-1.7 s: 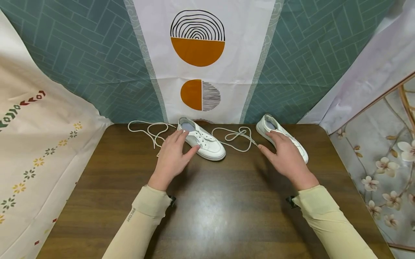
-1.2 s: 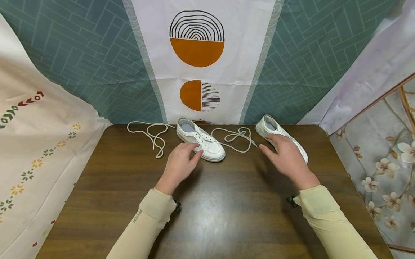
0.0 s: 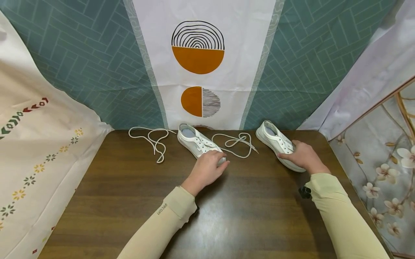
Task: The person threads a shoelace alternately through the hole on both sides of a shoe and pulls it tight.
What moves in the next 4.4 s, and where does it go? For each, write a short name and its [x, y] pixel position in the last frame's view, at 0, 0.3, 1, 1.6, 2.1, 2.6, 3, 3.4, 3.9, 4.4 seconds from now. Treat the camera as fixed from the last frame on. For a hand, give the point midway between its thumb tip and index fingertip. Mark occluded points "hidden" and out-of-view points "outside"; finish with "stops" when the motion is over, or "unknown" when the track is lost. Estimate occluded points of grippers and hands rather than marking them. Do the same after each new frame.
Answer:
white sneaker: [279, 145] [280, 146] [270, 159] [255, 162] stops
white sneaker: [199, 143] [200, 143] [200, 144] [201, 145] [201, 145] [196, 143] [186, 142] stops
white shoelace: [237, 141] [237, 141] [237, 141] [237, 141] [237, 141] [237, 141] [237, 141] [237, 141] [230, 139] [231, 147]
left hand: [226, 159] [224, 161] [221, 163] [219, 162] [225, 159] [218, 157] [206, 154] [211, 150] [228, 149] [219, 158]
right hand: [284, 149] [284, 151] [275, 165] [259, 169] [260, 170] [260, 170] [260, 169] [258, 168] stops

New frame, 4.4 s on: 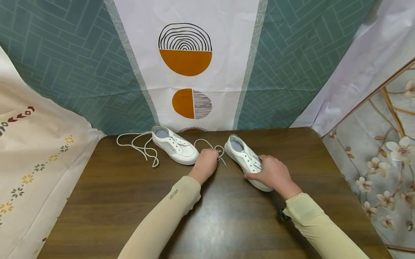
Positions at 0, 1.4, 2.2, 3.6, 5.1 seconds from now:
white shoelace: [215, 150] [207, 159] [214, 171] [204, 157] [189, 174]
left hand: [213, 159] [208, 136] [192, 161] [174, 155] [234, 159]
right hand: [250, 169] [214, 170] [237, 155] [250, 153] [233, 155]

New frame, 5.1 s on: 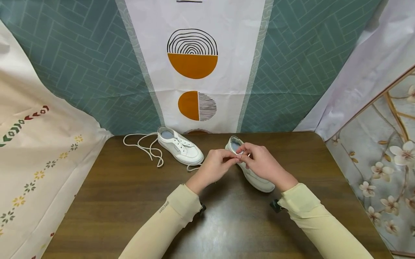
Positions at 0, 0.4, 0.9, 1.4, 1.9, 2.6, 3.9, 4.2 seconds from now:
white sneaker: [250, 170] [250, 170] [246, 162] [245, 161] [242, 160] [235, 155] [236, 162] [236, 163]
white shoelace: [196, 167] [194, 167] [204, 170] [205, 172] [205, 171] [201, 168] [224, 171] [224, 172]
left hand: [238, 160] [234, 160] [244, 171] [247, 173] [246, 174] [242, 162] [232, 140] [231, 137]
right hand: [236, 156] [253, 161] [256, 172] [255, 171] [249, 171] [243, 165] stops

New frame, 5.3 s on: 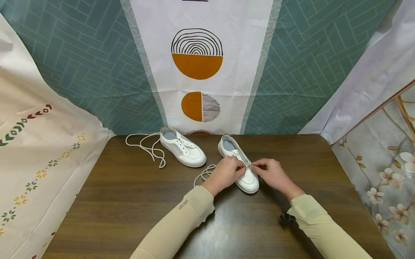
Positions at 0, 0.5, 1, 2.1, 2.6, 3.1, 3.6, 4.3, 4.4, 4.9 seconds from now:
white shoelace: [207, 173] [244, 171] [245, 169] [247, 168] [258, 160] [258, 166] [260, 159] [264, 159] stops
left hand: [243, 169] [239, 164] [230, 161] [227, 164] stops
right hand: [249, 166] [251, 164] [259, 155] [259, 159] [273, 145] [256, 165] [273, 148] [304, 133] stops

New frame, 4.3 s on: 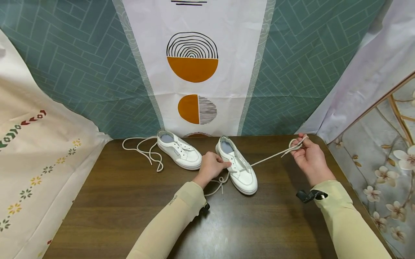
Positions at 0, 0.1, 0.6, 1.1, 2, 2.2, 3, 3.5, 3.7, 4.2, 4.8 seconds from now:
white shoelace: [262, 160] [263, 161] [264, 163] [261, 167] [255, 166] [256, 166] [252, 171] [246, 164] stops
left hand: [225, 166] [225, 166] [225, 166] [227, 173] [214, 177] [213, 164] [213, 131] [198, 120] [189, 116] [208, 136] [216, 173]
right hand: [301, 134] [304, 132] [303, 133] [282, 141] [286, 139] [279, 136] [259, 143] [267, 134] [265, 138] [270, 142] [274, 131]

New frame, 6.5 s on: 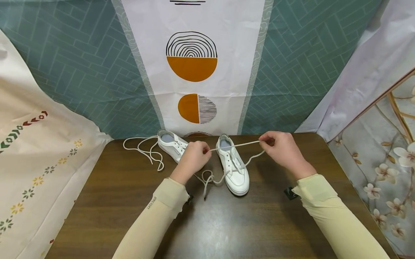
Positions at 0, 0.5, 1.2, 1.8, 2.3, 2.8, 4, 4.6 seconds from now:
white shoelace: [245, 163] [246, 162] [222, 177] [218, 179] stops
left hand: [208, 153] [204, 152] [211, 147] [220, 160] [222, 162] [224, 166] stops
right hand: [259, 143] [260, 145] [237, 164] [231, 171] [229, 167] [228, 167] [230, 164] [230, 168]

